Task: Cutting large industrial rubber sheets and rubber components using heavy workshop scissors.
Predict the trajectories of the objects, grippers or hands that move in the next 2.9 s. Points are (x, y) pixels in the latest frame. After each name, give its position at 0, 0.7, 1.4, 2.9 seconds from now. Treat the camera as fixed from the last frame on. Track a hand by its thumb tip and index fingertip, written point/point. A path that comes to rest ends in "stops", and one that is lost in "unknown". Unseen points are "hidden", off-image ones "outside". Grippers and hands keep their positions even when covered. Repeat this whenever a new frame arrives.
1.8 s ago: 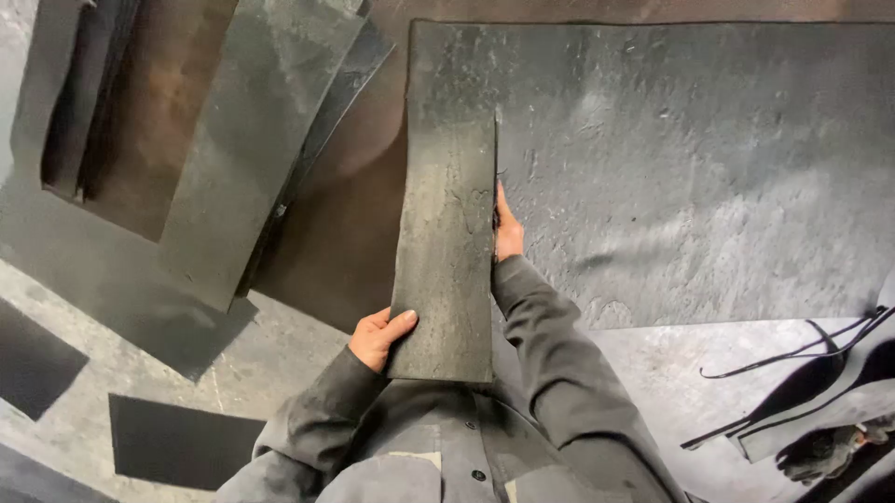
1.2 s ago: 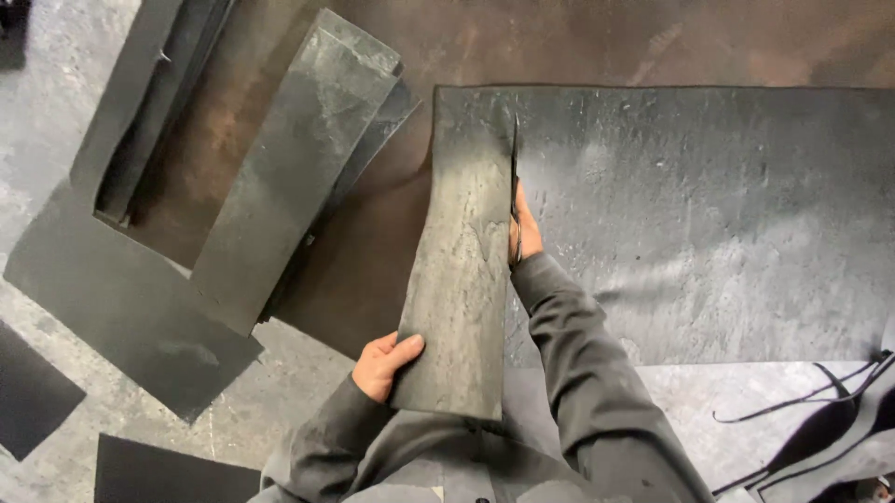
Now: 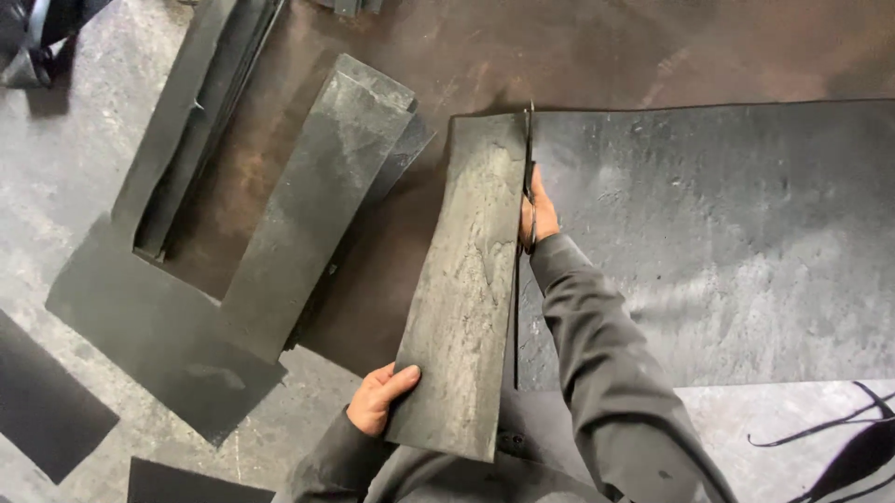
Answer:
heavy metal scissors: (530, 179) (515, 192) (476, 345) (557, 332)
wide rubber strip: (468, 279) (434, 244) (373, 234) (346, 204)
left hand: (411, 370)/(430, 365) (364, 350)/(363, 343) (346, 327)/(350, 331) (291, 338)/(297, 331)
right hand: (515, 188)/(529, 162) (505, 207)/(511, 187) (486, 362)/(508, 334) (388, 174)/(416, 149)

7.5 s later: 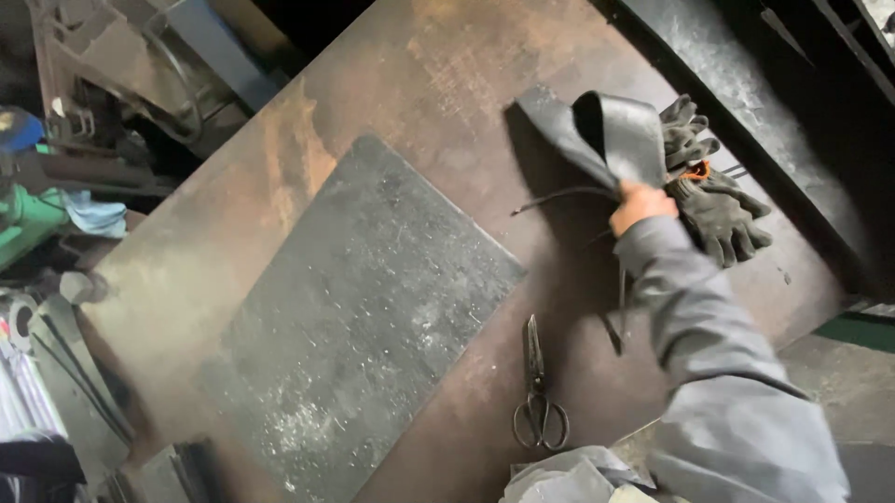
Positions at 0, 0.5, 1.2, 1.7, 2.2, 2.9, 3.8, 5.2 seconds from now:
heavy metal scissors: (537, 391) (537, 391) (537, 391) (542, 433) outside outside outside outside
large dark rubber sheet: (361, 319) (361, 319) (361, 319) (361, 319) (347, 400) (348, 431) (351, 466) (337, 482)
bunch of black rubber offcuts: (604, 147) (520, 99) hidden hidden hidden hidden hidden hidden
right hand: (623, 208)/(622, 190) (616, 125)/(627, 93) (529, 327)/(528, 282) (528, 430)/(538, 407) outside outside outside outside

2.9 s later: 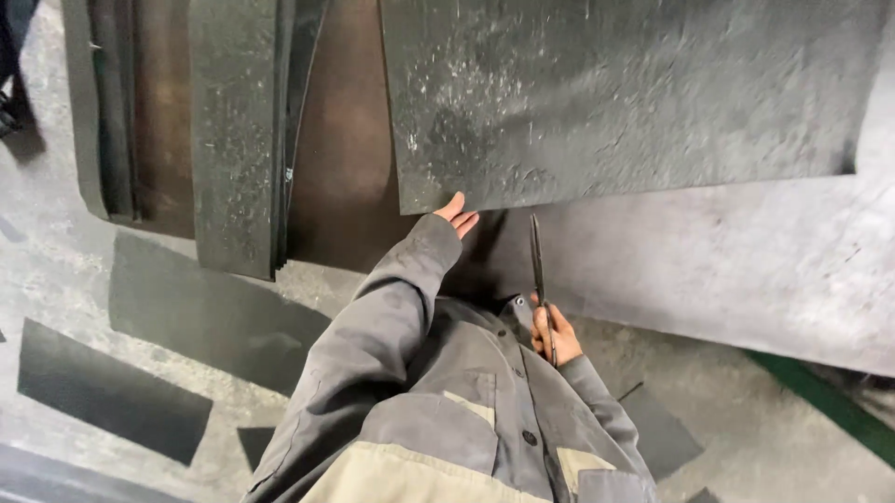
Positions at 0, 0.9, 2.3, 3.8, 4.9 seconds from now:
heavy metal scissors: (543, 296) (502, 237) (502, 235) (479, 221) hidden
large dark rubber sheet: (622, 91) (602, 118) (599, 116) (488, 135) hidden
wide rubber strip: (234, 119) (234, 119) (234, 119) (234, 119) (281, 55)
stack of rubber strips: (249, 123) (249, 123) (249, 123) (249, 123) (314, 114)
left hand: (456, 193)/(463, 194) (476, 198)/(488, 205) (474, 204)/(485, 215) (255, 264)/(261, 225) (268, 194)/(290, 182)
right hand: (538, 309)/(532, 300) (499, 261)/(504, 239) (498, 258)/(502, 237) (471, 256)/(508, 235) (302, 244)/(334, 239)

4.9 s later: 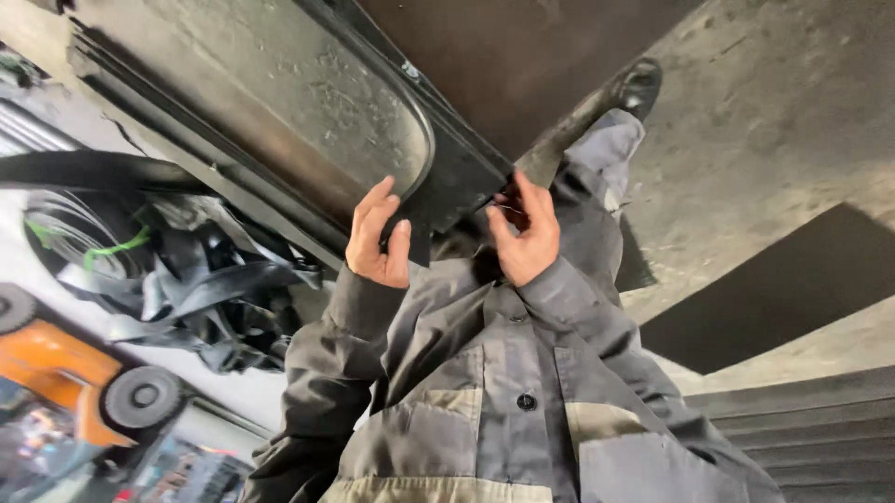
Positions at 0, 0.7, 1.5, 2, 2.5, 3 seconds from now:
wide rubber strip: (301, 84) outside outside outside outside outside
stack of rubber strips: (343, 105) (262, 12) outside outside outside outside
left hand: (399, 226)/(392, 200) (388, 202)/(412, 147) (398, 189)/(395, 160) (388, 142)/(421, 116) (394, 126)/(424, 98) (388, 130)/(413, 107)
right hand: (490, 214)/(513, 173) (419, 200)/(439, 169) (448, 146)/(480, 121) (444, 146)/(473, 113) (446, 127)/(472, 100) (422, 161)/(444, 122)

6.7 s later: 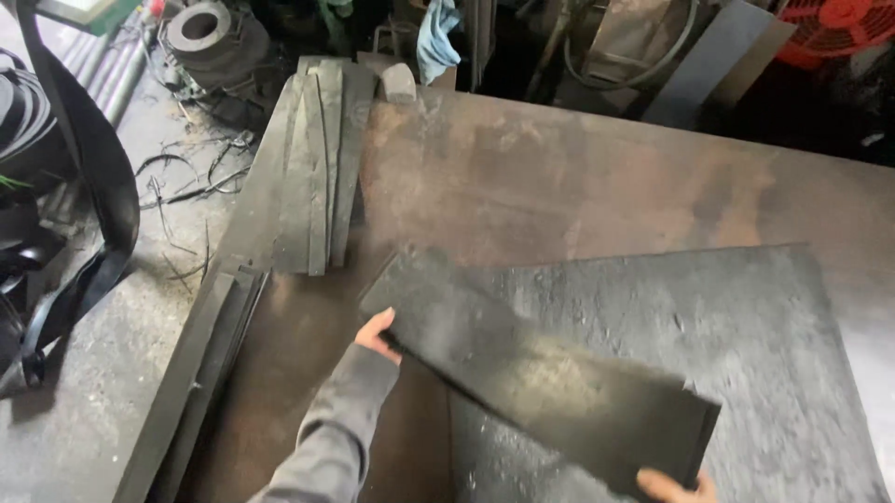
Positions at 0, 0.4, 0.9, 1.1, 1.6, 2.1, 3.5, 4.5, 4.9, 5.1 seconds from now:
large dark rubber sheet: (671, 356) (671, 356) (671, 356) (671, 356) (671, 356) (671, 356) (508, 502) (529, 476) (520, 468) outside
wide rubber strip: (538, 370) (527, 143) (529, 112) (528, 117) (528, 117) (528, 117) hidden hidden hidden hidden
stack of rubber strips: (538, 377) (527, 147) (526, 121) (526, 125) (526, 125) (526, 125) (526, 125) hidden hidden hidden
left hand: (390, 311)/(407, 314) (413, 177)/(411, 184) (456, 174)/(420, 134) (459, 171)/(427, 135) (444, 158)/(415, 126) (373, 500)/(361, 486) outside outside outside outside
right hand: (648, 452)/(651, 430) (620, 179)/(632, 160) (563, 183)/(617, 153) (559, 187)/(609, 153) (615, 360)/(650, 351) outside outside outside outside outside

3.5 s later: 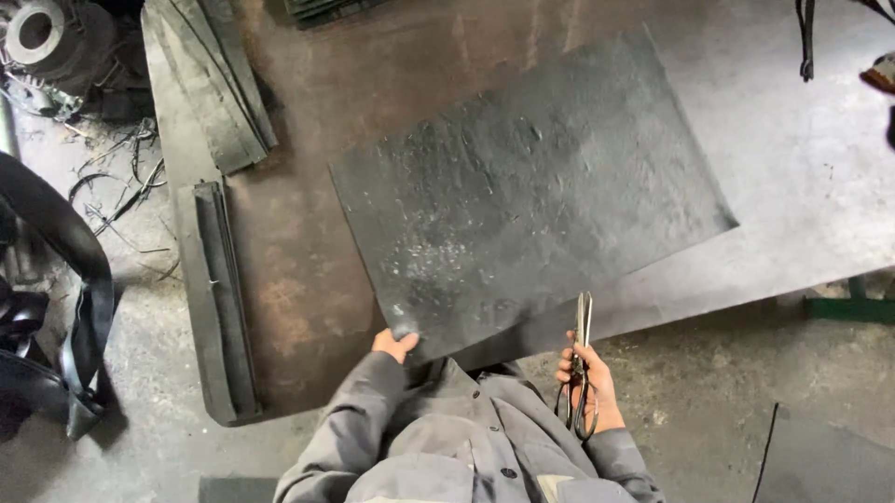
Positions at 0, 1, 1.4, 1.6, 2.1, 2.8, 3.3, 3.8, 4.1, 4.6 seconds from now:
heavy metal scissors: (580, 366) (462, 310) (480, 308) (494, 312) (476, 362) (455, 329) (452, 324) (448, 320) (455, 328) (453, 321)
large dark rubber sheet: (529, 196) (531, 183) (509, 184) (540, 202) (539, 224) (511, 229) (511, 226) (514, 221) (516, 220) (511, 203)
left hand: (416, 334)/(410, 325) (385, 290)/(379, 290) (424, 309)/(437, 308) (448, 314)/(460, 318) (441, 307)/(446, 312) (428, 297)/(437, 304) (431, 303)/(437, 309) (435, 305)/(443, 311) (435, 306)/(445, 312) (400, 299)/(408, 298)
right hand: (578, 342)/(570, 333) (474, 296)/(452, 297) (483, 320)/(473, 319) (490, 319)/(484, 321) (467, 385)/(479, 365) (447, 348)/(456, 329) (440, 339)/(452, 323) (435, 334)/(442, 321) (446, 345)/(448, 331) (438, 335)/(454, 313)

